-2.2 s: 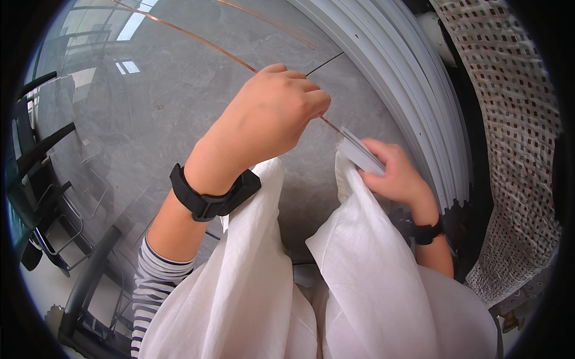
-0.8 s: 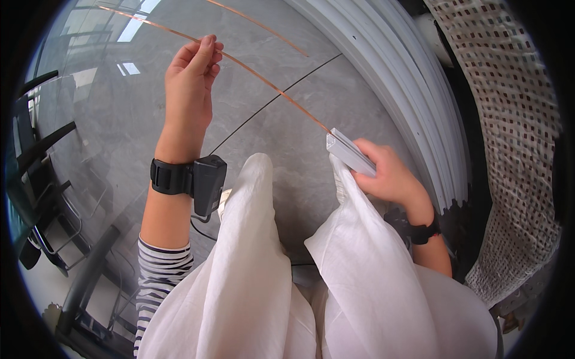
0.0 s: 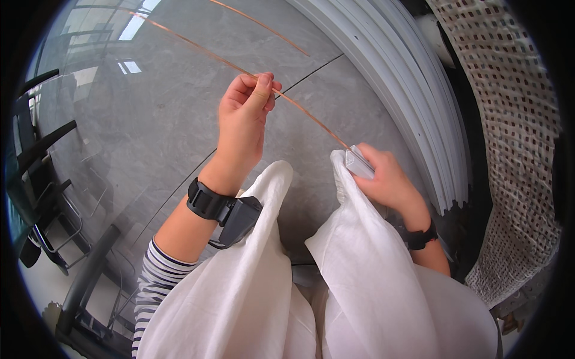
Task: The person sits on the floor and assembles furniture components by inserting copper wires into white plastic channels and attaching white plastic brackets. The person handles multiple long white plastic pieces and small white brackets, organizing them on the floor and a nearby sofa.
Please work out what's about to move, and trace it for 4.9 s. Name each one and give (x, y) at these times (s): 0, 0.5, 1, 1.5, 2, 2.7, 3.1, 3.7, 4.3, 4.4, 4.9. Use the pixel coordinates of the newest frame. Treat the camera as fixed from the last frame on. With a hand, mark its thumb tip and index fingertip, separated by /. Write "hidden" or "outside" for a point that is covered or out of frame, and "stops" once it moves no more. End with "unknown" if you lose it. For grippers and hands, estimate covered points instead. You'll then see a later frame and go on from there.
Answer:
long white plastic channel: (360, 163) (349, 161) (348, 158) (351, 167) (349, 164) (339, 166) (350, 161) (346, 168) (344, 167) (352, 164) (341, 165)
thin copper strip: (252, 75) (241, 78) (240, 73) (233, 84) (223, 81) (226, 88) (253, 77) (223, 80) (235, 89) (245, 84) (225, 89)
left hand: (264, 77)/(268, 82) (306, 112)/(307, 117) (262, 87)/(268, 88) (249, 87)/(249, 93) (275, 104)/(270, 107) (315, 141)/(305, 144) (289, 122)/(280, 122) (289, 121)/(286, 119) (305, 136)/(305, 133) (285, 114)/(284, 112) (296, 129)/(296, 127)
right hand: (351, 173)/(354, 162) (341, 173)/(348, 161) (341, 171)/(348, 159) (343, 179)/(350, 166) (340, 176)/(348, 163) (333, 179)/(340, 166) (338, 173)/(347, 157) (335, 179)/(349, 156) (333, 178)/(346, 154) (338, 175)/(350, 150) (330, 176)/(343, 153)

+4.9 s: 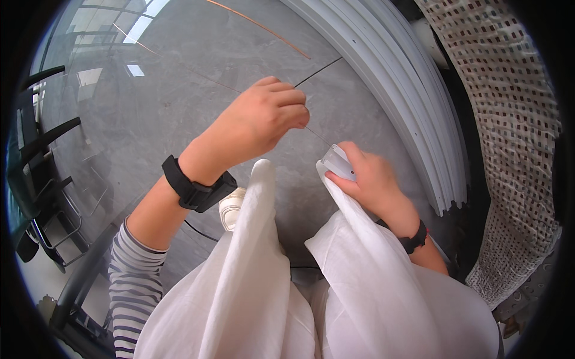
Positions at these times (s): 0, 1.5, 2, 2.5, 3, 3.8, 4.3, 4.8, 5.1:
long white plastic channel: (340, 163) (333, 172) (338, 172) (325, 179) (334, 178) (331, 176) (345, 170) (338, 175) (335, 174)
thin copper strip: (229, 88) (257, 109) (258, 97) (258, 117) (258, 111) (270, 123) (284, 115) (269, 119) (275, 117)
left hand: (296, 128)/(296, 125) (312, 158)/(315, 157) (293, 128)/(291, 126) (308, 165)/(307, 163) (287, 135)/(283, 132) (310, 161)/(313, 159) (297, 131)/(300, 129) (308, 151)/(312, 150) (313, 153)/(315, 152)
right hand: (329, 175)/(342, 152) (322, 185)/(334, 165) (330, 182)/(338, 158) (315, 191)/(327, 170) (324, 188)/(333, 164) (319, 187)/(330, 161) (335, 179)/(342, 152) (327, 186)/(337, 161) (325, 184)/(334, 159)

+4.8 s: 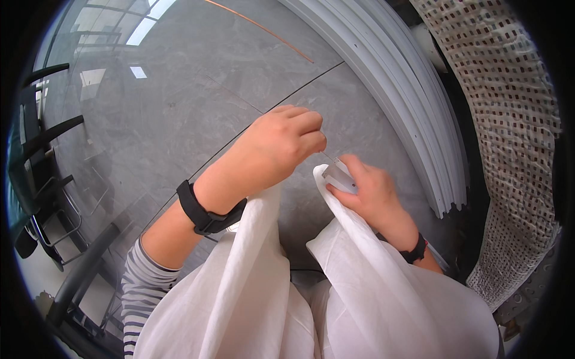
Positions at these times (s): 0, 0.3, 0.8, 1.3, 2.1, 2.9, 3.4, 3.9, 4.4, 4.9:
long white plastic channel: (341, 177) (338, 175) (341, 182) (335, 183) (336, 163) (324, 179) (328, 174) (337, 170) (336, 180) (335, 168)
thin copper strip: (274, 119) (280, 118) (290, 126) (285, 125) (301, 127) (312, 157) (319, 151) (310, 140) (317, 156) (326, 147)
left hand: (312, 152)/(315, 150) (316, 154)/(318, 152) (290, 140)/(294, 136) (293, 144)/(299, 144) (288, 126)/(292, 123) (297, 160)/(302, 157) (307, 154)/(307, 152) (298, 139)/(296, 136) (303, 152)/(303, 151) (318, 148)/(318, 144)
right hand: (329, 188)/(340, 163) (328, 185)/(337, 160) (329, 192)/(339, 169) (324, 193)/(335, 171) (325, 174)/(335, 148) (318, 191)/(330, 172) (317, 184)/(330, 164) (328, 182)/(337, 158) (327, 191)/(338, 171) (325, 178)/(336, 154)

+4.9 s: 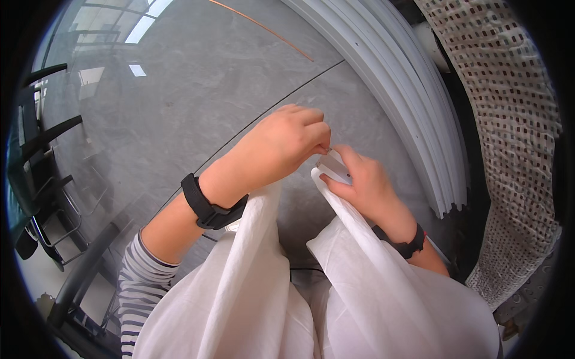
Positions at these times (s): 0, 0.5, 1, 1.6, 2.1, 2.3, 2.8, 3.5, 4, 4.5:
long white plastic channel: (335, 169) (339, 164) (341, 175) (338, 170) (355, 147) (363, 145) (355, 149) (355, 148) (366, 146) (367, 147)
thin copper strip: (326, 148) (315, 134) (322, 150) hidden hidden hidden hidden hidden hidden hidden
thin copper strip: (263, 26) (263, 26) (263, 26) (263, 26) (263, 26) (263, 26) (225, 34) (219, 41) (254, 68) (238, 71)
left hand: (318, 149)/(317, 145) (303, 131)/(304, 128) (308, 146)/(308, 146) (321, 141)/(322, 152) (291, 64)/(303, 55) (283, 60)/(292, 56) (282, 75)/(282, 77) (280, 78)/(288, 77) (321, 113)/(325, 112) (319, 127)/(322, 122)
right hand: (325, 178)/(335, 154) (328, 175)/(337, 147) (328, 188)/(339, 162) (323, 187)/(330, 156) (342, 156)/(359, 134) (348, 155)/(372, 141) (352, 153)/(361, 139) (350, 153)/(358, 138) (356, 149)/(357, 143) (357, 151)/(367, 147)

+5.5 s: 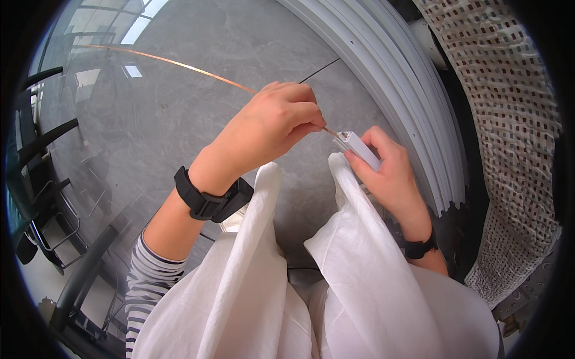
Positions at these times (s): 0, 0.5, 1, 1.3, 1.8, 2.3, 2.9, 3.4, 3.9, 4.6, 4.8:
thin copper strip: (220, 78) (217, 83) (216, 85) (218, 80) (229, 61) (225, 56) (241, 48) (210, 55) (231, 54) (224, 59) (224, 58)
left hand: (315, 129)/(317, 125) (314, 131)/(316, 126) (314, 130)/(314, 125) (313, 132)/(315, 127) (304, 117)/(315, 93) (215, 46)/(215, 53) (280, 76)/(274, 76) (168, 28)/(181, 28) (218, 54)/(230, 56) (156, 28)/(165, 36) (142, 20)/(157, 16)

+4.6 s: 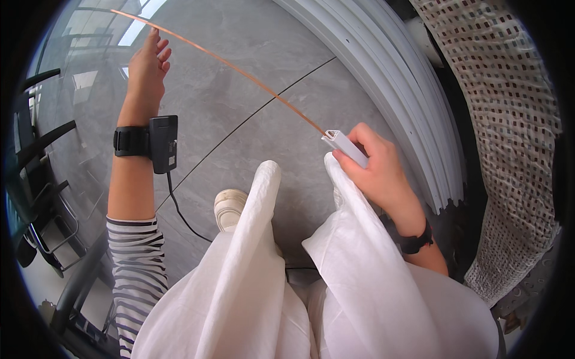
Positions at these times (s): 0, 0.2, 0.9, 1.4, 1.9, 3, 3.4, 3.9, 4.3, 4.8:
long white plastic channel: (348, 149) (347, 149) (351, 145) (350, 146) (349, 146) (352, 147) (351, 147) (351, 151) (339, 153) (338, 164)
thin copper strip: (220, 59) (220, 58) (260, 70) (260, 74) (258, 75) (287, 93) (329, 132) hidden hidden hidden
left hand: (152, 29)/(161, 37) (138, 21)/(153, 17) (192, 59)/(185, 33) (178, 52)/(183, 26) (204, 62)/(193, 30) (248, 94)/(247, 54) (308, 155)/(319, 119) (310, 148)/(329, 140) (314, 134)/(315, 126) (314, 141)/(315, 138)
right hand: (339, 154)/(353, 148) (339, 153)/(352, 148) (342, 148)/(355, 144) (341, 150)/(355, 144) (340, 151)/(354, 145) (342, 150)/(356, 145) (341, 152)/(354, 146) (339, 155)/(351, 149) (328, 160)/(335, 154) (331, 159)/(329, 162)

